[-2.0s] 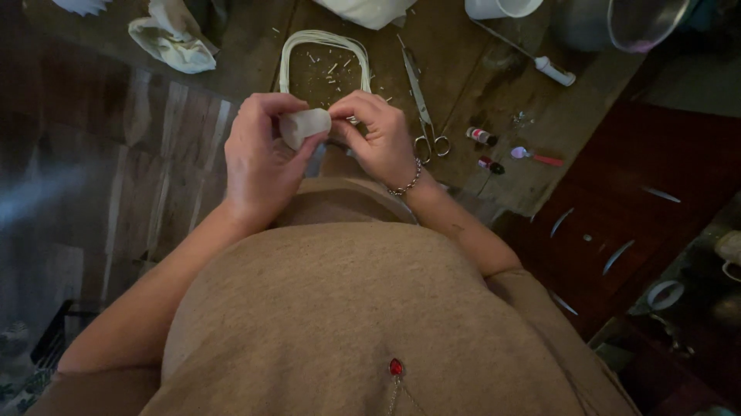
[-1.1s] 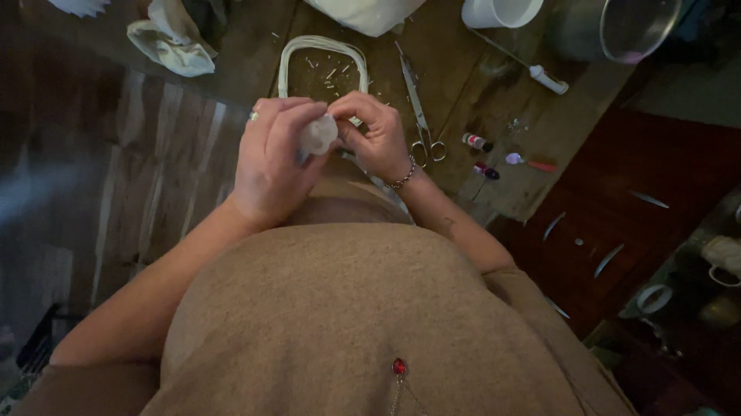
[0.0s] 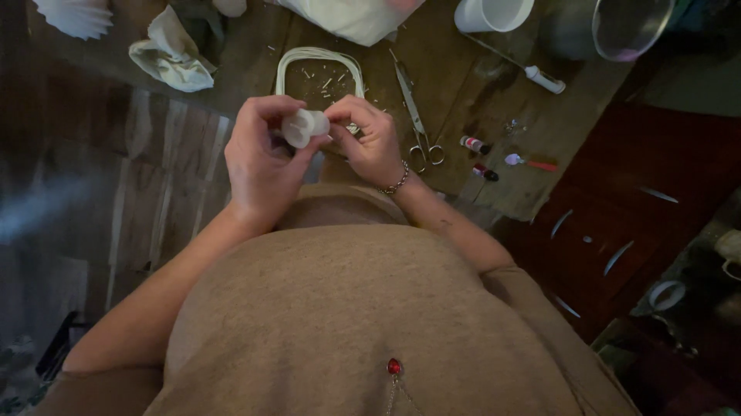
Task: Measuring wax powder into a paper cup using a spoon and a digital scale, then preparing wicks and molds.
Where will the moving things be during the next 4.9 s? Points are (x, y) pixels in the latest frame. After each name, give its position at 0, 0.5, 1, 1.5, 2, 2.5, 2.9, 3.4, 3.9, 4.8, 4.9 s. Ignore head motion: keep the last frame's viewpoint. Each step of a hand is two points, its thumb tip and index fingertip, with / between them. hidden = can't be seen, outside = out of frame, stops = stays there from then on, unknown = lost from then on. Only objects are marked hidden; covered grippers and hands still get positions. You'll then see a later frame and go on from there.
small translucent white silicone mold: (304, 127) (298, 124) (299, 117) (296, 111) (270, 103) (272, 100) (272, 104) (272, 104) (289, 97) stops
long metal scissors: (416, 121) (416, 121) (416, 121) (416, 121) (416, 121) (421, 125) (420, 129) (422, 146) (421, 171) (328, 142) (328, 140)
left hand: (325, 135)/(290, 106) (316, 132)/(281, 104) (312, 132)/(273, 105) (301, 123)/(268, 107) (272, 110)/(240, 106) (269, 104)/(244, 97) (269, 103)/(250, 100) (271, 101)/(253, 100) (286, 92)/(272, 92) stops
right hand: (328, 126)/(327, 120) (325, 126)/(326, 121) (322, 119)/(327, 111) (324, 119)/(325, 110) (407, 153)/(417, 141) (420, 159)/(436, 153) (423, 161)/(431, 159) (418, 175)/(430, 181) (425, 209)/(414, 216) (328, 183)/(326, 183) (325, 183)/(323, 180)

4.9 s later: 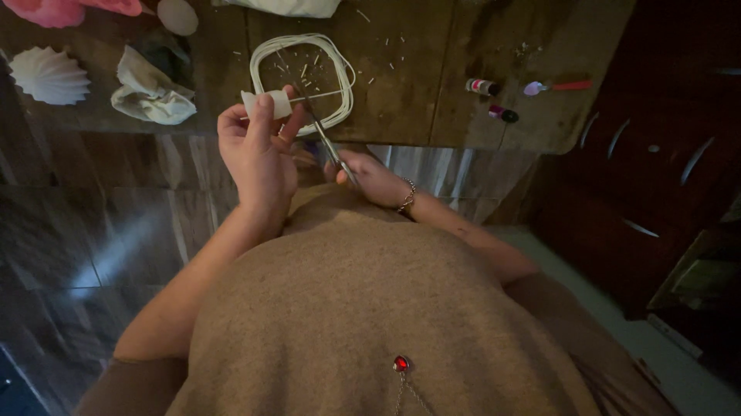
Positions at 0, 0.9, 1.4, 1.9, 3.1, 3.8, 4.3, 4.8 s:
small translucent white silicone mold: (266, 104) (265, 104) (263, 103) (262, 101) (265, 114) (301, 111) (354, 119) (467, 160)
long metal scissors: (322, 134) (315, 130) (314, 128) (311, 126) (427, 92) (400, 71) stops
left hand: (259, 99)/(251, 104) (258, 97)/(250, 105) (257, 97)/(249, 104) (254, 95)/(248, 102) (263, 112)/(245, 111) (300, 113)/(271, 97) (355, 123)/(333, 93) (468, 162)/(464, 133)
right hand: (331, 178)/(330, 175) (324, 171)/(324, 176) (323, 171)/(325, 177) (324, 169)/(325, 175) (414, 124)/(441, 128) (403, 109)/(429, 107) (378, 158)/(395, 140) (470, 188)/(486, 181)

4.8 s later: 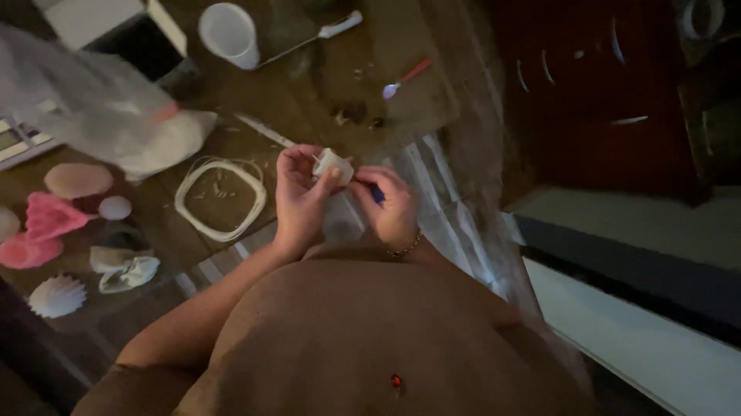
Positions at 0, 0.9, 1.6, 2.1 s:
small translucent white silicone mold: (333, 169) (616, 41) outside outside
left hand: (334, 170)/(316, 152) (615, 40)/(603, 23) outside outside
right hand: (353, 186)/(359, 173) (625, 59)/(633, 49) outside outside

